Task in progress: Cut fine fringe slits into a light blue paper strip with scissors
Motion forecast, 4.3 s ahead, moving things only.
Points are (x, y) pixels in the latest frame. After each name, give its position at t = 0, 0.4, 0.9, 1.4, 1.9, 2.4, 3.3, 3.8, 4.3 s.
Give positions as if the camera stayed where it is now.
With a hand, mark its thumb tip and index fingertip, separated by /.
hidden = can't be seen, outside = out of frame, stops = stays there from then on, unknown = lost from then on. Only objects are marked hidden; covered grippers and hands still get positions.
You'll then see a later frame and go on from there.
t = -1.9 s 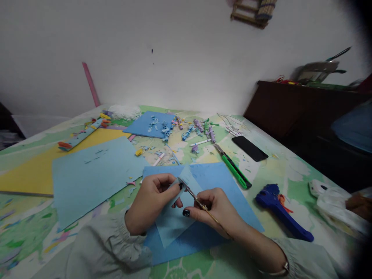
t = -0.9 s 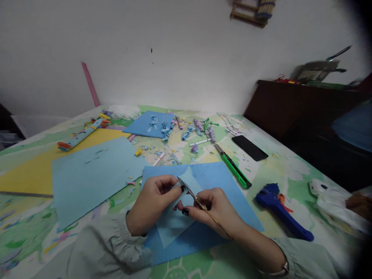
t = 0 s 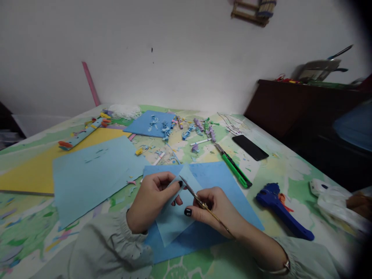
gold-handled scissors: (201, 203) (201, 202) (201, 202) (201, 202) (201, 203) (201, 203) (212, 188) (214, 174) (213, 179)
light blue paper strip: (178, 181) (179, 180) (180, 180) (180, 181) (180, 182) (181, 183) (171, 176) (184, 184) (189, 188)
left hand: (184, 182)/(185, 188) (185, 182)/(184, 189) (186, 183)/(184, 189) (186, 184)/(185, 191) (187, 184)/(185, 192) (188, 185)/(185, 193) (179, 176)/(175, 179) (182, 188)/(183, 186) (187, 189)/(183, 192)
right hand: (185, 216)/(202, 216) (185, 210)/(203, 216) (185, 209)/(205, 214) (185, 210)/(203, 215) (184, 209)/(205, 214) (185, 211)/(205, 216) (200, 189)/(204, 192) (214, 180)/(210, 172) (216, 176)/(210, 171)

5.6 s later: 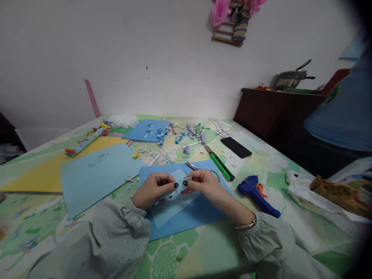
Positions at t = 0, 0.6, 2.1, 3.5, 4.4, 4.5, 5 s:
gold-handled scissors: (196, 169) (196, 169) (199, 171) (182, 179) (174, 177) stops
light blue paper strip: (179, 182) (181, 181) (165, 163) (169, 168) (163, 167) stops
left hand: (179, 184)/(176, 189) (178, 184)/(176, 187) (168, 165)/(165, 170) (171, 169)/(170, 175) (166, 170)/(168, 174) stops
right hand: (184, 183)/(183, 184) (188, 175)/(187, 178) (192, 171)/(194, 177) (176, 192)/(183, 199) (168, 188)/(177, 195) stops

